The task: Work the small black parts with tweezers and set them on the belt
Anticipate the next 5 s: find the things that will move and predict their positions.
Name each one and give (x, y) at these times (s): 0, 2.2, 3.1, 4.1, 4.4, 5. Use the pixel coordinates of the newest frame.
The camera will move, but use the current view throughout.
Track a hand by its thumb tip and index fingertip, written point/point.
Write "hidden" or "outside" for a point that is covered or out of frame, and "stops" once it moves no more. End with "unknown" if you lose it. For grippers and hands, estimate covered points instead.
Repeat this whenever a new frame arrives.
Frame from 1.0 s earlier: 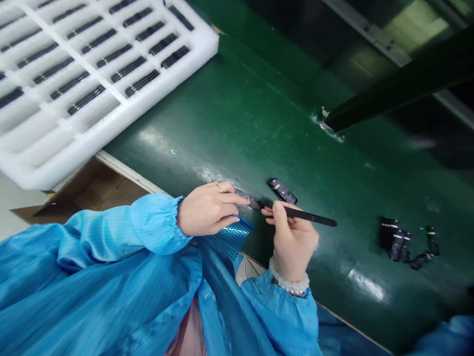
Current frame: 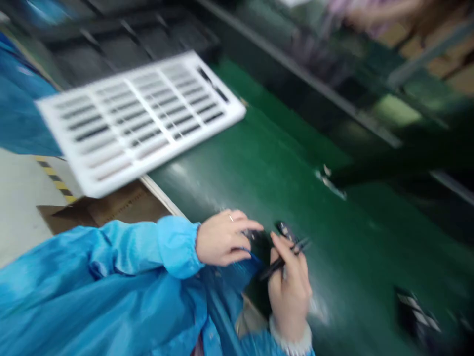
black tweezers: (284, 259) (329, 289) (294, 281) (309, 273) stops
small black part: (250, 235) hidden (260, 242) stops
right hand: (272, 257)/(270, 241) (321, 275)/(322, 250) (262, 265)/(265, 258) (282, 254)/(284, 254) stops

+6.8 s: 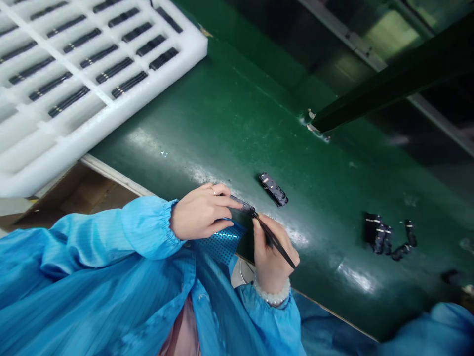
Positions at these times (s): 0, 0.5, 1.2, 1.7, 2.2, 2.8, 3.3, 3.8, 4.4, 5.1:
black tweezers: (274, 240) (272, 242) (273, 243) (269, 244) (269, 244) (269, 243) (276, 241) (274, 241) (290, 214) (291, 196)
right hand: (256, 225)/(257, 219) (252, 225)/(255, 218) (253, 224)/(256, 220) (252, 226)/(254, 220) (252, 226)/(254, 220) (252, 225)/(253, 219) (255, 225)/(258, 219) (257, 225)/(260, 218) (278, 207)/(271, 200) (270, 196)/(275, 183)

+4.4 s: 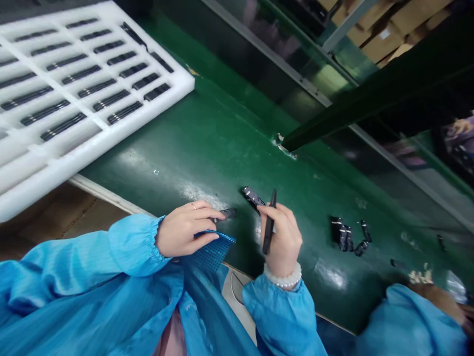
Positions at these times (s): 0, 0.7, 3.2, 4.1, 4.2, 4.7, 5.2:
black tweezers: (270, 222) (270, 206) (264, 243) (284, 261) (284, 261) (269, 258) (259, 254)
blue film sheet: (213, 251) (213, 250) (232, 242) (250, 250) (249, 250) (237, 247) (223, 243)
small black part: hidden hidden (151, 166) (227, 209) (228, 212) (233, 211) (233, 211)
left hand: (218, 232)/(214, 234) (217, 233)/(215, 233) (152, 166)/(155, 155) (223, 224)/(220, 216) (222, 222)/(219, 220) (232, 215)/(234, 214) (231, 235)/(231, 227)
right hand: (260, 216)/(254, 211) (253, 206)/(256, 196) (247, 239)/(254, 232) (264, 249)/(270, 247) (265, 249)/(271, 247) (250, 248)/(258, 245) (238, 245)/(246, 238)

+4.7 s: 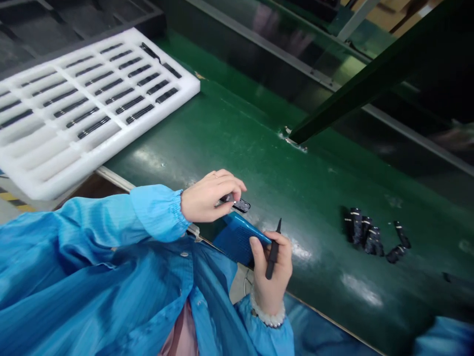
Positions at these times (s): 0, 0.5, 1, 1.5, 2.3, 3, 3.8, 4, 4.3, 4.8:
black tweezers: (273, 250) (262, 245) (277, 244) (269, 237) (271, 235) (275, 233) (281, 229) stops
blue film sheet: (240, 238) (225, 232) (214, 232) (215, 233) (210, 239) (210, 241) (210, 241) (210, 241) (210, 241) (217, 243)
left hand: (234, 204)/(235, 203) (232, 224)/(233, 217) (227, 221)/(234, 218) (230, 221)/(234, 218) (229, 222)/(228, 225) stops
right hand: (253, 239)/(262, 237) (241, 235)/(250, 230) (264, 235)/(261, 218) (260, 230)/(257, 221) (250, 231)/(250, 224) (258, 225)/(256, 222) (260, 218)/(263, 213) stops

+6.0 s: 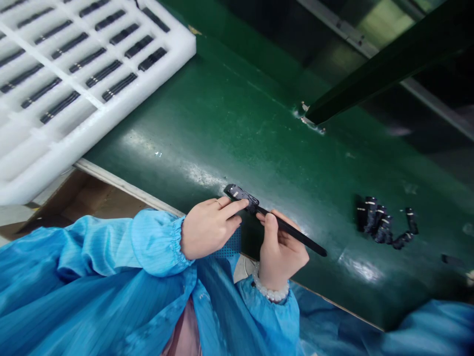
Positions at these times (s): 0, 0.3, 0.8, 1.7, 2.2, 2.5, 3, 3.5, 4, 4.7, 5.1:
black tweezers: (290, 230) (288, 232) (292, 232) (289, 234) (278, 241) (281, 242) (279, 241) (277, 242) (277, 248) (276, 244) (276, 244)
right hand: (268, 216)/(270, 212) (264, 217)/(268, 213) (269, 217)/(270, 214) (264, 218)/(269, 214) (258, 220)/(262, 216) (260, 222)/(264, 217) (257, 222)/(263, 216) (256, 222)/(262, 217) (257, 225)/(263, 219) (264, 228)/(260, 218) (265, 228)/(259, 218)

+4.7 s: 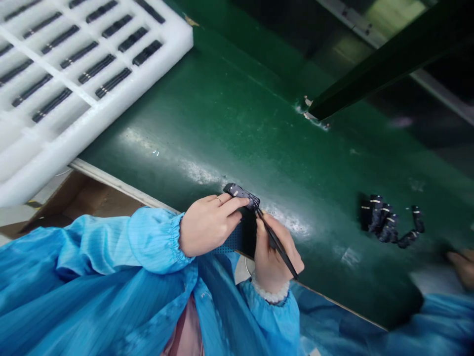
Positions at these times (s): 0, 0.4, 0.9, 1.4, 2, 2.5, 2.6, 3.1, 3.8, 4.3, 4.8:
black tweezers: (278, 244) (277, 244) (276, 244) (287, 234) (287, 236) (287, 238) (286, 238) (254, 213) (278, 205) (269, 198) (275, 202)
blue film sheet: (227, 241) (227, 241) (228, 241) (228, 241) (228, 241) (229, 241) (228, 241) (218, 242) (214, 238) (218, 234) (214, 236)
small black part: (242, 196) (242, 196) (242, 195) (242, 195) (242, 195) (242, 195) (242, 195) (236, 197) (256, 195) (253, 191) (248, 191)
right hand: (265, 228)/(260, 218) (266, 229)/(259, 218) (257, 224)/(260, 217) (265, 220)/(268, 214) (264, 220)/(268, 214) (263, 222)/(267, 215) (262, 221)/(266, 215) (247, 207)/(244, 197) (267, 195)/(261, 192) (251, 195)/(254, 189) (257, 194)/(260, 191)

